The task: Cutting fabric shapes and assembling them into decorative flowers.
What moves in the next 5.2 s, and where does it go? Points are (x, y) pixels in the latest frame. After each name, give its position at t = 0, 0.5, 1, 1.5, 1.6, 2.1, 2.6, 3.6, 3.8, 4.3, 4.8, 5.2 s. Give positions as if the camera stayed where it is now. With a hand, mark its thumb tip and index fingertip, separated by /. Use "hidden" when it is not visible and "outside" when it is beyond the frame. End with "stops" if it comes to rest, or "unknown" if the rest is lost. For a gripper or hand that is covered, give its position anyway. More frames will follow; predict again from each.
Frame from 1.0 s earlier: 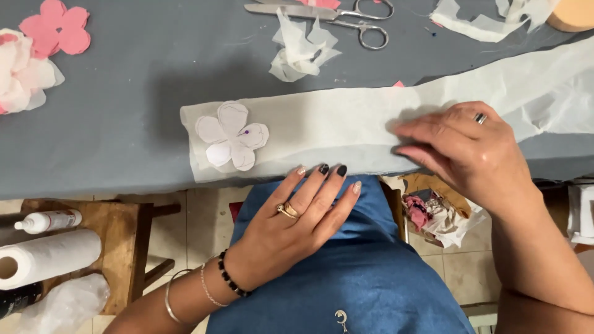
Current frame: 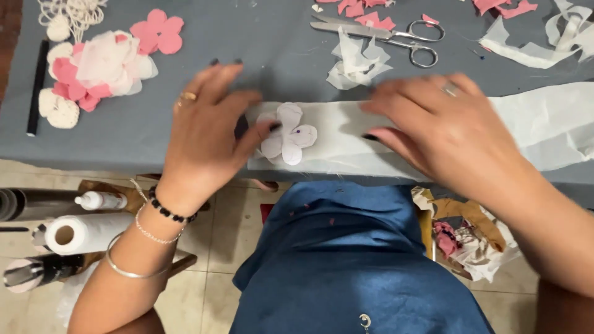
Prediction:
long sheer white fabric strip: (408, 148) (414, 141) (418, 143) (422, 139) (426, 136) (426, 112) (420, 123) (407, 135) (408, 146) (396, 149) (361, 118) (366, 124)
white paper flower template: (287, 134) (295, 126) (292, 135) (303, 114) (317, 85) (333, 42) (330, 33) (288, 118) (291, 117) (287, 125) (271, 140) (284, 147)
purple-headed sewing pin: (297, 132) (305, 123) (302, 130) (311, 108) hidden hidden hidden hidden hidden hidden (304, 69) (304, 69)
left hand: (270, 124)/(257, 101) (287, 120)/(274, 102) (282, 123)/(284, 88) (284, 91)/(289, 55) (298, 63)/(308, 20) (335, 20)/outside (333, 22)/outside (279, 107)/(282, 67) (283, 106)/(280, 56) (269, 118)/(267, 63) (235, 132)/(259, 125) (272, 180)/(264, 164)
right hand: (371, 134)/(371, 107) (421, 16)/(435, 16) (423, 54)/(407, 22) (378, 67)/(367, 7) (352, 78)/outside (357, 37)/outside (342, 46)/(353, 27) (328, 47)/(327, 40) (313, 112)/(300, 69) (304, 103)/(307, 103) (360, 170)/(344, 142) (374, 147)/(362, 136)

